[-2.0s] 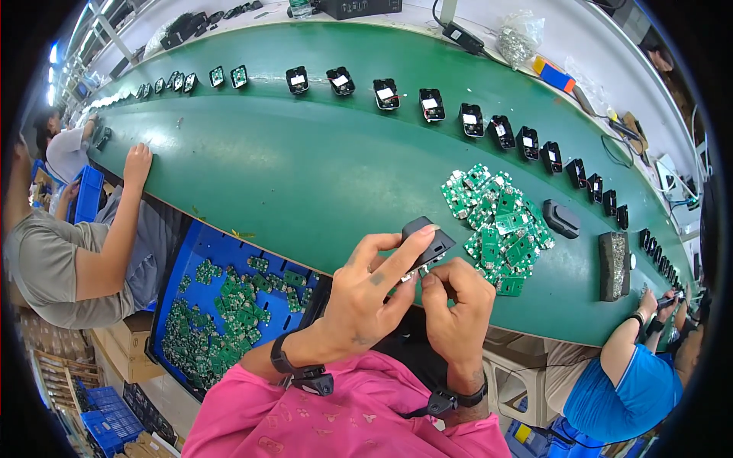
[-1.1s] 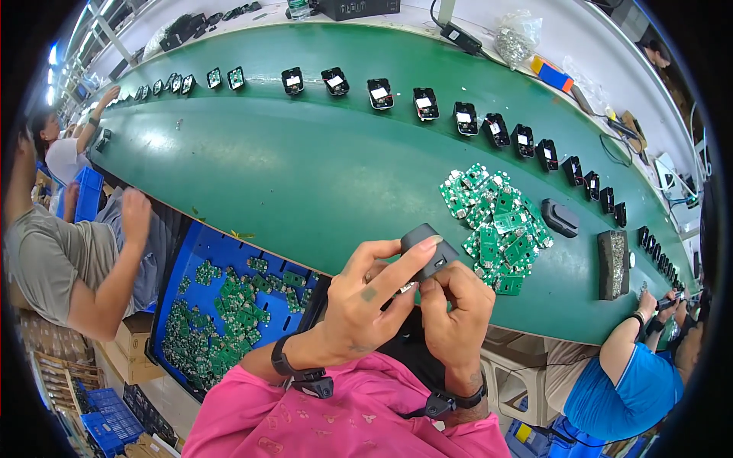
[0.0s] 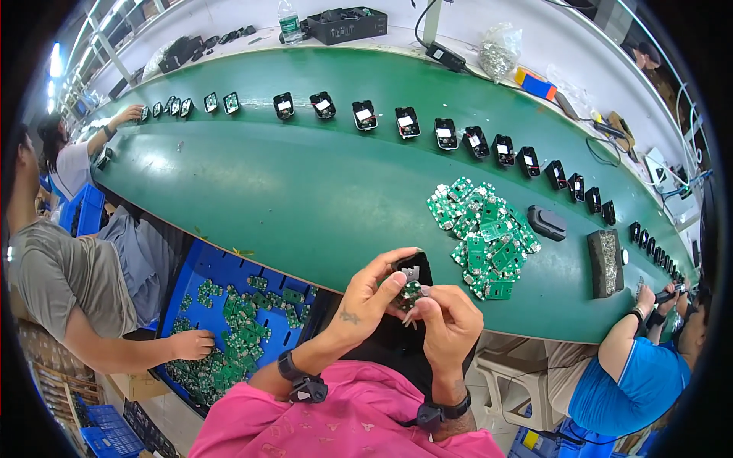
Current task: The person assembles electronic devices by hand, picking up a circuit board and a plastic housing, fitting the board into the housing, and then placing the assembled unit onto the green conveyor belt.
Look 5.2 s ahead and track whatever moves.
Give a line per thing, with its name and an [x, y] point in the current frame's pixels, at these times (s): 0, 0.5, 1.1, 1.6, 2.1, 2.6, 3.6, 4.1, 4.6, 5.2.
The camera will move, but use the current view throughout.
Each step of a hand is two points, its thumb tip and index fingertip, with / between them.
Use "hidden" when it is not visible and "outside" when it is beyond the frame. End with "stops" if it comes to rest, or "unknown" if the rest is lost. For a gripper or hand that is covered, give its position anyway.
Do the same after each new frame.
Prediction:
black plastic housing: [412, 273] [403, 266] [411, 293] [417, 284] [420, 280] [420, 278] [413, 262] [395, 252] [310, 180] [239, 104]
green circuit board: [411, 292] [409, 284] [412, 308] [418, 289] [420, 282] [419, 277] [412, 260] [395, 251] [311, 179] [239, 103]
left hand: [402, 273]/[412, 251] [398, 271]/[403, 244] [406, 298]/[417, 257] [405, 295]/[408, 259] [405, 282]/[405, 258] [401, 276]/[403, 256] [399, 256]/[405, 234] [389, 248]/[401, 236] [306, 177]/[311, 161] [232, 105]/[232, 94]
right hand: [423, 295]/[422, 291] [420, 294]/[425, 293] [433, 301]/[431, 309] [423, 291]/[429, 305] [417, 288]/[426, 299] [420, 284]/[426, 277] [419, 258]/[409, 247] [430, 253]/[413, 242] [412, 276]/[411, 264] [402, 292]/[405, 281]

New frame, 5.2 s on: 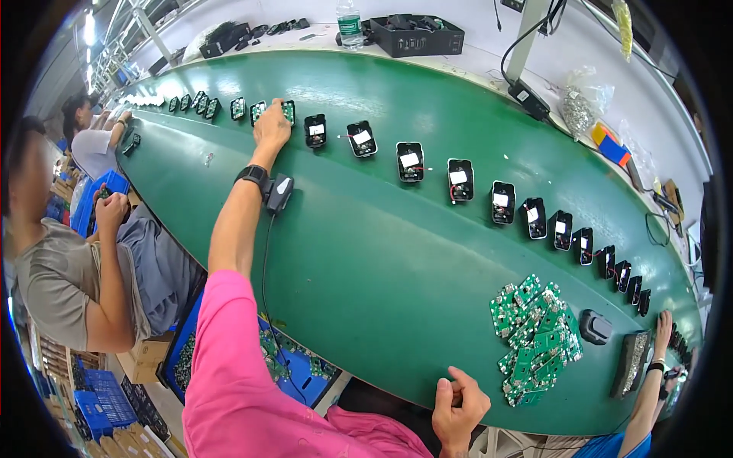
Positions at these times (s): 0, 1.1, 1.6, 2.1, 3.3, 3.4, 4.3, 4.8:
black plastic housing: [286, 113] [267, 146] stops
green circuit board: [286, 112] [267, 142] stops
black plastic housing: [362, 139] [362, 139] [362, 139] [362, 139] [452, 328] [453, 329] [456, 319] [459, 327]
green circuit board: hidden hidden [425, 381] [423, 342] [435, 360] [437, 362] [457, 375] [455, 386]
left hand: [278, 113]/[278, 99] [419, 368]/[428, 325] [433, 393]/[434, 385] [399, 371]/[396, 351] [443, 365]/[459, 333] [443, 367]/[460, 335] [436, 378]/[454, 340] [438, 384]/[468, 361]
right hand: [444, 381]/[450, 371] [529, 329]/[544, 313] [448, 393]/[459, 374] [438, 352]/[441, 362] [449, 366]/[453, 354] [450, 366]/[453, 354] [464, 386]/[468, 385] [463, 389]/[469, 387]

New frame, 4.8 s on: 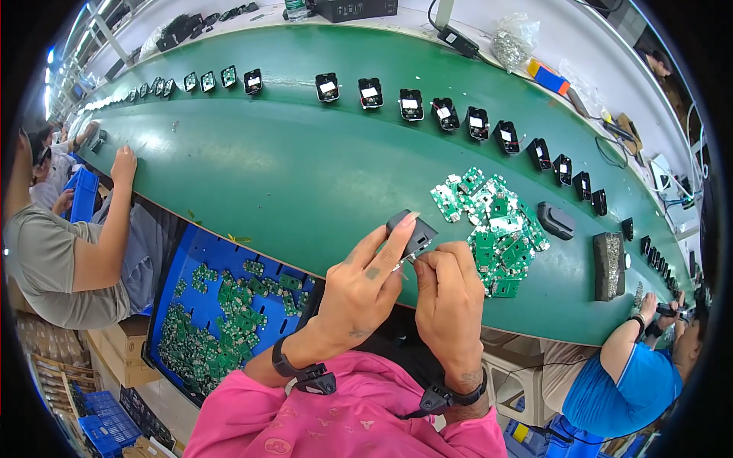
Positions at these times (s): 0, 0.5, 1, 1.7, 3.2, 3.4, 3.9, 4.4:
black plastic housing: [412, 234] [400, 239] [412, 259] [434, 276] [438, 270] [443, 270] [374, 188] [275, 98]
green circuit board: [408, 259] [396, 250] [406, 269] [424, 301] [433, 269] [438, 269] [369, 180] [275, 97]
left hand: [393, 263]/[408, 215] [396, 261]/[388, 211] [408, 287]/[409, 236] [425, 293]/[432, 252] [415, 268]/[426, 237] [422, 270]/[431, 238] [357, 186]/[375, 195] [265, 93]/[265, 96]
right hand: [419, 267]/[424, 261] [434, 257]/[436, 256] [425, 269]/[435, 266] [447, 284]/[441, 303] [437, 268]/[442, 239] [441, 263]/[444, 235] [419, 239]/[425, 215] [398, 267]/[404, 255]

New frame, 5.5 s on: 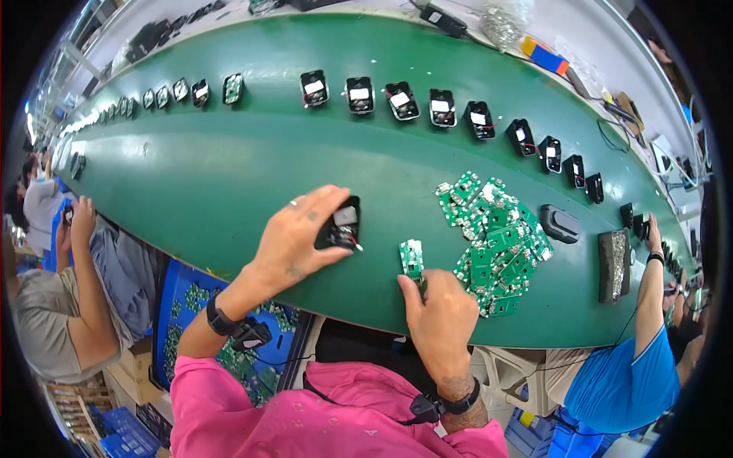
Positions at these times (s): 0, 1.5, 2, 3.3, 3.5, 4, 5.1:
black plastic housing: [342, 223] [358, 246] [363, 239] [377, 266] [382, 272] [391, 279] [410, 325]
green circuit board: [411, 260] [369, 290] [351, 260] [377, 325] [381, 336] [390, 338] [416, 369]
left hand: [341, 251]/[344, 192] [338, 278]/[325, 238] [354, 258]/[362, 213] [370, 288]/[366, 236] [372, 292]/[371, 244] [382, 295]/[394, 253] [414, 326]/[427, 277]
right hand: [410, 281]/[425, 265] [397, 275]/[402, 271] [376, 247]/[382, 247] [395, 296]/[398, 295] [397, 300]/[402, 298] [402, 296]/[404, 293] [449, 303]/[440, 316]

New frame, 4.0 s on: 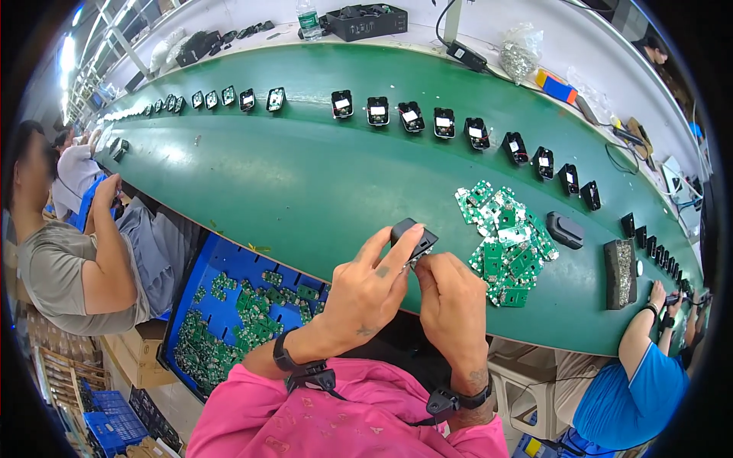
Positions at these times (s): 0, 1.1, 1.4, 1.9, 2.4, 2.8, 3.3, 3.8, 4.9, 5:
black plastic housing: [415, 239] [429, 289] [437, 298] [440, 296] [438, 293] [446, 290] [381, 212] [287, 106] [291, 99] [291, 99]
green circuit board: [415, 261] [436, 306] [428, 317] [440, 310] [440, 295] [448, 290] [376, 209] [287, 105] [291, 98] [291, 98]
black plastic housing: [341, 104] [341, 104] [341, 104] [341, 104] [341, 104] [341, 104] [341, 104] [341, 104] [413, 286] [415, 288]
left hand: [405, 268]/[417, 224] [430, 307]/[444, 257] [423, 300]/[440, 257] [412, 304]/[437, 265] [418, 292]/[424, 264] [422, 290]/[429, 261] [369, 210]/[379, 208] [278, 106]/[280, 99] [391, 323]/[400, 296] [391, 324]/[400, 302]
right hand: [422, 269]/[423, 267] [463, 283]/[454, 297] [450, 294]/[449, 314] [442, 289]/[443, 303] [437, 282]/[442, 277] [443, 281]/[445, 255] [429, 276]/[433, 263] [415, 288]/[422, 281] [418, 285]/[414, 275] [421, 285]/[418, 279]

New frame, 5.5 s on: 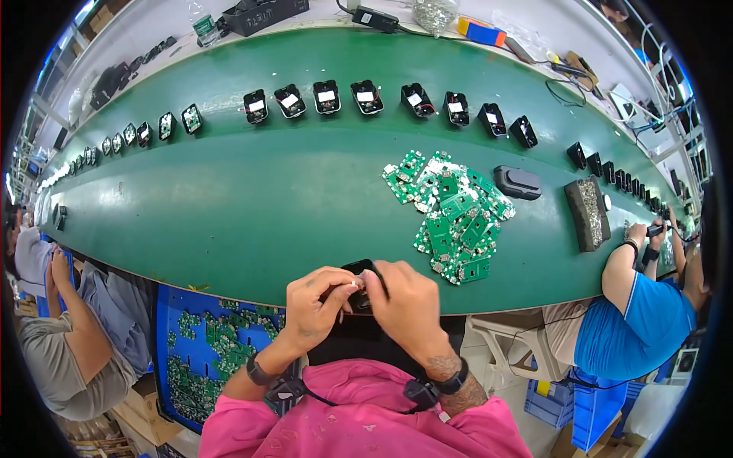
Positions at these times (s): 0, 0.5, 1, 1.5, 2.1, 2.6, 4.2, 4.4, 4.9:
black plastic housing: [360, 286] [367, 285] [366, 275] [372, 278] [369, 269] [385, 275] [398, 267] stops
green circuit board: hidden [459, 226] [374, 285] [370, 288] [365, 279] [383, 291] [394, 295] [392, 293] [388, 299]
left hand: [354, 290]/[356, 286] [365, 289]/[369, 280] [352, 292]/[364, 278] [338, 303]/[343, 261] [361, 292]/[357, 248] [376, 307]/[373, 259] [382, 302]/[383, 261] [382, 305]/[376, 258] [375, 302]/[387, 265]
right hand: [377, 272]/[386, 265] [448, 238]/[463, 233] [391, 278]/[378, 291] [381, 287]/[399, 304] [383, 295]/[388, 292] [377, 312]/[376, 303] [408, 302]/[407, 302] stops

